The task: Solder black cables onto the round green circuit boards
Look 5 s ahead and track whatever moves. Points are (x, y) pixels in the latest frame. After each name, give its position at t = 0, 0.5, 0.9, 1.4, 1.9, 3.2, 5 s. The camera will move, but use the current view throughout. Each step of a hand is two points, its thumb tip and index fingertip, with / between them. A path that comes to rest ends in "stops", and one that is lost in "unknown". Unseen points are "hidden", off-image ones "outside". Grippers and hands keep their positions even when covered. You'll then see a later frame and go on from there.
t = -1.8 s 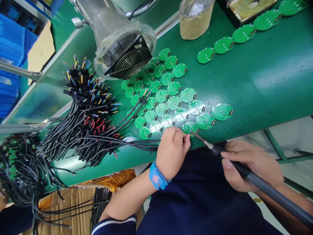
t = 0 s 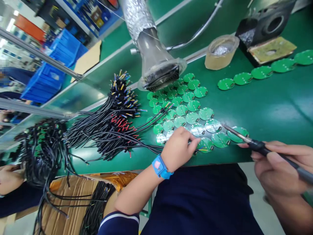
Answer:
soldering iron: (271, 155) (276, 155) outside outside (296, 189) (292, 184) outside
black cable with blue and yellow leads: (147, 148) (157, 146) stops
black cable with blue and yellow leads: (149, 125) (137, 121) (157, 132) (174, 132) (176, 137) (178, 137) (191, 138)
black cable with blue and yellow leads: (148, 122) (137, 117) (152, 126) (166, 127) (169, 128) (169, 128) (163, 128)
left hand: (198, 139)/(192, 140) (169, 112)/(166, 107) (189, 116)/(191, 111) (210, 131)/(214, 128) (220, 146)/(220, 148) (217, 142)/(215, 148) (201, 120)/(201, 118)
right hand: (263, 151)/(268, 149) (263, 149)/(268, 147) (301, 157)/(309, 156) (291, 171)/(302, 167) (269, 177)/(272, 172) (266, 172)/(268, 166) (312, 161)/outside

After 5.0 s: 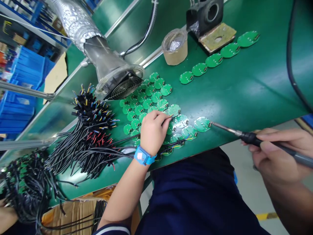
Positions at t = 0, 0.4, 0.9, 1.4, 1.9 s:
soldering iron: (268, 145) (277, 151) (269, 156) (264, 157) (268, 150)
black cable with blue and yellow leads: (131, 138) (148, 140) (154, 140) stops
left hand: (169, 119)/(169, 117) (191, 132)/(193, 126) (204, 132)/(203, 136) stops
right hand: (258, 140)/(261, 139) (261, 145)/(266, 140) (249, 153)/(251, 145) (245, 151)/(245, 146) (252, 146)/(253, 142)

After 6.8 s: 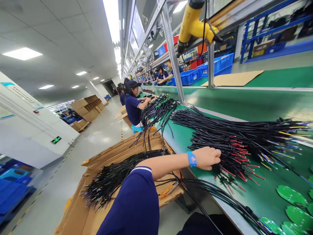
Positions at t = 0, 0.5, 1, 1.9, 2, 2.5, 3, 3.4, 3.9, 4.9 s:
bunch of short black cables with red leads: (219, 171) (202, 131) (295, 205) outside outside stops
short black cable with red lead: hidden hidden hidden hidden outside (250, 203) (250, 202) (251, 205) (250, 204) (249, 206)
left hand: (212, 166)/(215, 162) (212, 141)/(212, 145) (285, 206)/(301, 199) outside outside outside (283, 234)/outside (282, 234)/(272, 234) (281, 234)/(271, 233) outside/(268, 234)

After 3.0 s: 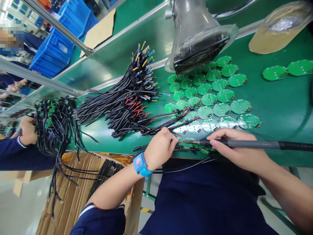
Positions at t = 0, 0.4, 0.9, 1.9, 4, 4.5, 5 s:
soldering iron: (237, 144) (234, 143) (231, 143) (232, 144) hidden (265, 138) (277, 136)
short black cable with red lead: (154, 144) (156, 145) (155, 145) (157, 146) (159, 149) (159, 146) (156, 143)
left hand: (177, 139)/(176, 144) (176, 140)/(175, 143) (176, 139)/(175, 143) (177, 142)/(175, 145) (177, 141)/(174, 148) (177, 140)/(175, 140) (196, 121)/(195, 123)

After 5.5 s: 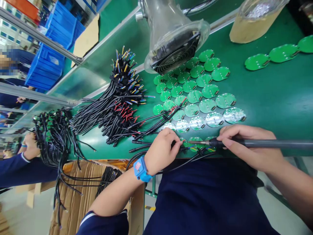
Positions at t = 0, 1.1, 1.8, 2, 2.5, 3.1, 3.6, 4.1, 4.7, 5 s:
soldering iron: (245, 144) (239, 146) (242, 143) (240, 145) (240, 147) (256, 141) (264, 140) (272, 144) (268, 143) (266, 143)
short black cable with red lead: (156, 144) (158, 144) (159, 143) (159, 142) (159, 142) (159, 143) (165, 144) hidden hidden hidden
short black cable with red lead: hidden hidden hidden hidden hidden hidden (150, 132) (165, 142) stops
left hand: (181, 142)/(181, 145) (181, 142)/(180, 145) (183, 144)/(183, 146) (183, 144)/(182, 146) (182, 144)/(182, 146) (181, 144)/(181, 145) (168, 134)/(167, 133) (199, 143)/(199, 145) stops
right hand: (223, 141)/(222, 142) (219, 143)/(217, 143) (223, 140)/(223, 141) (220, 142)/(219, 142) (221, 146)/(220, 145) (239, 141)/(247, 136) (246, 140)/(253, 135) (248, 143)/(255, 141) (243, 143)/(247, 141) (240, 143)/(243, 141)

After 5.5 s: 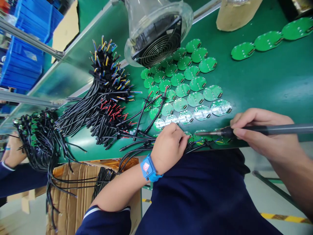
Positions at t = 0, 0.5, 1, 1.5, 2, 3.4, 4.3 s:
soldering iron: (253, 131) (249, 133) (254, 130) (275, 138) (288, 156) (304, 154) (294, 157)
short black cable with red lead: (157, 114) (157, 114) (157, 114) (157, 114) (149, 109) (175, 143) (176, 142)
left hand: (188, 137)/(186, 140) (188, 138)/(186, 140) (189, 137)/(187, 139) (196, 146)/(190, 148) (165, 90)/(164, 94) (211, 141)/(210, 144) (210, 142)/(209, 145)
right hand: (231, 132)/(236, 130) (226, 135)/(229, 133) (234, 131)/(237, 128) (257, 135)/(266, 133) (263, 150)/(274, 147) (277, 150)/(284, 150) (267, 156)/(275, 154)

